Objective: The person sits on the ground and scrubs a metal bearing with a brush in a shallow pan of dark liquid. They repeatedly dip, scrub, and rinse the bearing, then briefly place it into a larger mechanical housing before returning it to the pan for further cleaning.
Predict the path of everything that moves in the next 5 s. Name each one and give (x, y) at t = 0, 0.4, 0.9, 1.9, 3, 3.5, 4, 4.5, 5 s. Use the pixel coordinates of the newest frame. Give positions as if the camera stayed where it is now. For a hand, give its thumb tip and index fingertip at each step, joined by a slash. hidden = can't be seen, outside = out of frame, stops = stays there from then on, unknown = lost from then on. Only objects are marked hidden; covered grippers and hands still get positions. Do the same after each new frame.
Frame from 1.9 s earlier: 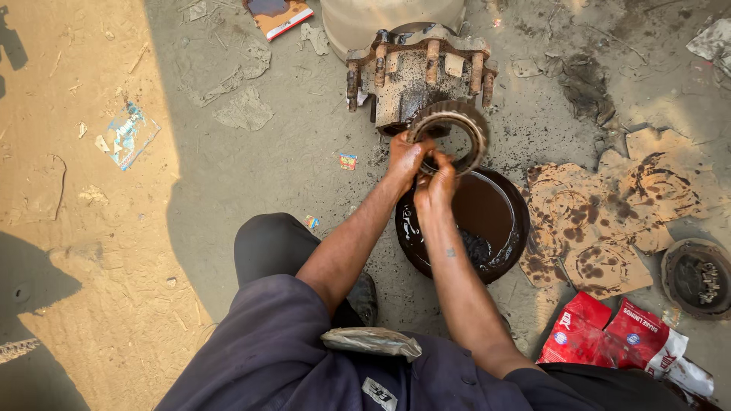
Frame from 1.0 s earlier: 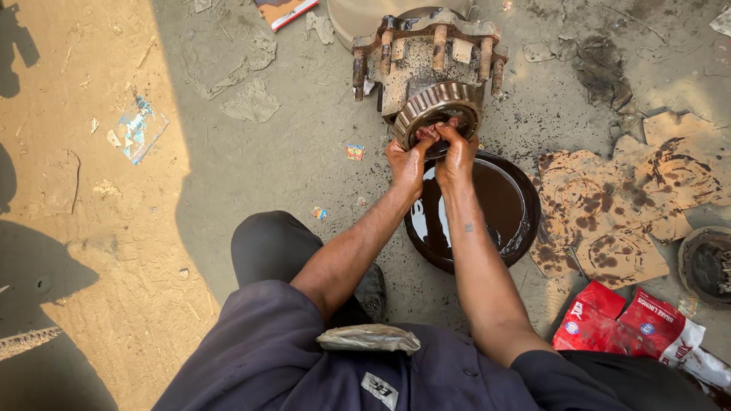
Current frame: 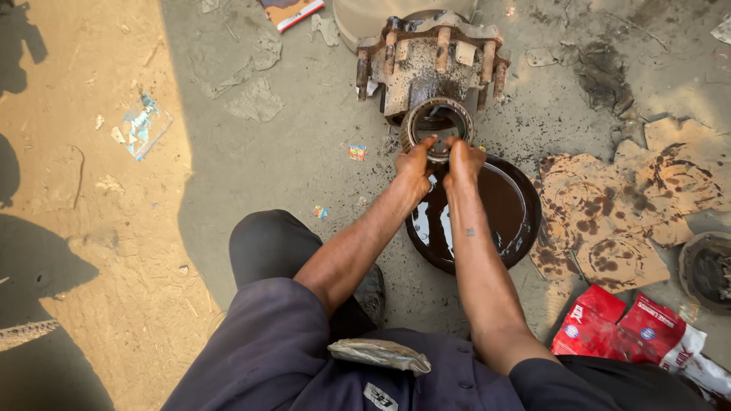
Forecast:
metal tapered roller bearing: (437, 130) (443, 123) (445, 113) (443, 133) (454, 167) (446, 174) (448, 180) (457, 174) (459, 184)
dark soaked cleaning rag: (477, 235) (477, 235) (477, 235) (477, 235) (477, 235) (481, 186) (484, 185) (446, 170) (487, 160)
left hand: (436, 138)/(431, 142) (434, 133)/(428, 129) (430, 112)/(419, 109) (431, 144)/(423, 143) (439, 137)/(461, 152) (434, 144)/(450, 158) (443, 150)/(456, 161) (452, 149)/(467, 164) (452, 153)/(469, 166)
right hand: (453, 141)/(455, 137) (455, 136)/(462, 133) (449, 124)/(461, 108) (449, 141)/(459, 135) (484, 173)/(485, 174) (466, 209)/(486, 188) (485, 206)/(491, 188) (454, 185)/(458, 169) (486, 162)/(494, 155)

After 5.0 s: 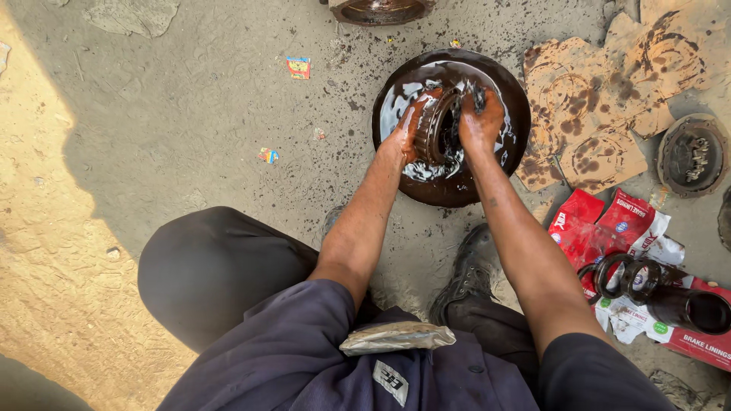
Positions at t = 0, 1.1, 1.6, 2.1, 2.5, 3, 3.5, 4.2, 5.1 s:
metal tapered roller bearing: (436, 127) (438, 132) (432, 133) (435, 134) (436, 109) (427, 101) (425, 115) (412, 122) (437, 117)
dark soaked cleaning rag: (475, 103) (472, 119) (446, 152) (468, 132) (450, 160) (427, 169) (441, 138) (451, 118) (441, 114)
left hand: (428, 91)/(446, 103) (443, 95)/(449, 110) (444, 97)/(447, 115) (439, 98)/(445, 108) (427, 70)/(433, 74) (424, 74)/(428, 70) (427, 88)/(430, 86) (410, 89)/(422, 101) (426, 93)/(440, 99)
right hand: (467, 98)/(475, 87) (464, 105)/(463, 101) (444, 138)/(437, 138) (470, 108)/(475, 102) (455, 137)/(459, 133) (430, 147)/(429, 143) (454, 115)/(447, 115) (429, 154)/(437, 114) (423, 123)/(443, 96)

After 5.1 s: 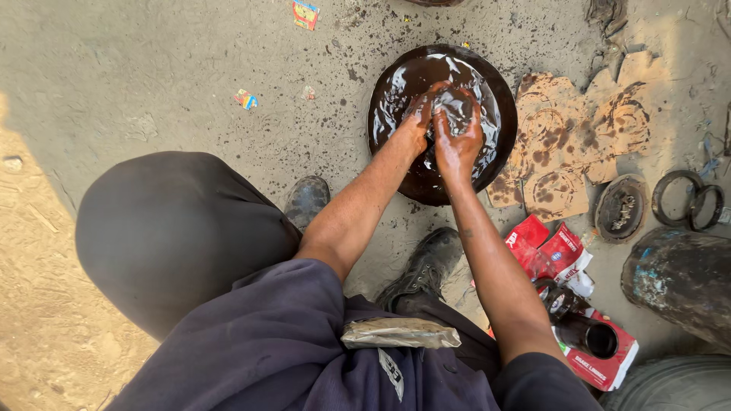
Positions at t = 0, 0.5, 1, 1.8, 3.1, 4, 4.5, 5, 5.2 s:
dark soaked cleaning rag: (457, 111) (490, 104) (483, 100) (449, 114) (458, 154) stops
left hand: (443, 84)/(451, 94) (429, 84)/(434, 106) (438, 81)/(440, 97) (444, 82)/(444, 102) (474, 66)/(460, 92) (464, 71)/(458, 98) (464, 64)/(461, 88) (466, 79)/(458, 91) (471, 106)/(457, 108)
right hand: (438, 114)/(464, 93) (502, 97)/(485, 96) (483, 92)/(484, 89) (472, 102)/(471, 103) (423, 145)/(464, 104) (486, 100)/(456, 101) (423, 134)/(461, 94) (467, 113)/(476, 102) (463, 129)/(470, 120)

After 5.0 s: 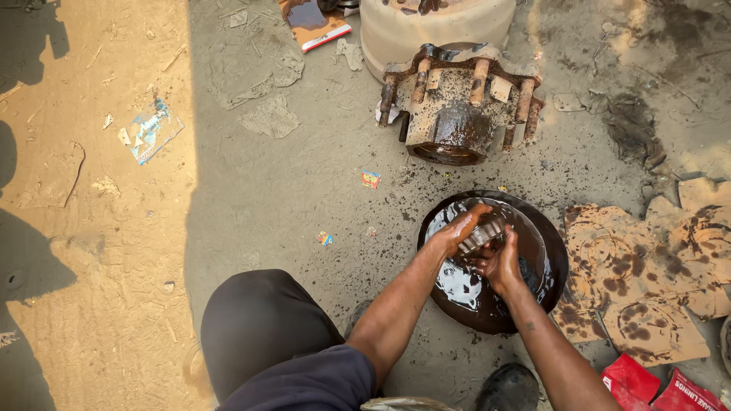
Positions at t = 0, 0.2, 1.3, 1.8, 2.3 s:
metal tapered roller bearing: (481, 237) (480, 245) (506, 241) (500, 230) (498, 233)
left hand: (486, 209)/(485, 219) (495, 228)/(488, 232) (516, 234)/(495, 238) (499, 206)/(494, 226) (499, 203)/(497, 216)
right hand: (491, 234)/(502, 226) (497, 250)/(504, 242) (520, 240)/(523, 240) (518, 224)/(518, 225) (472, 245)/(520, 219)

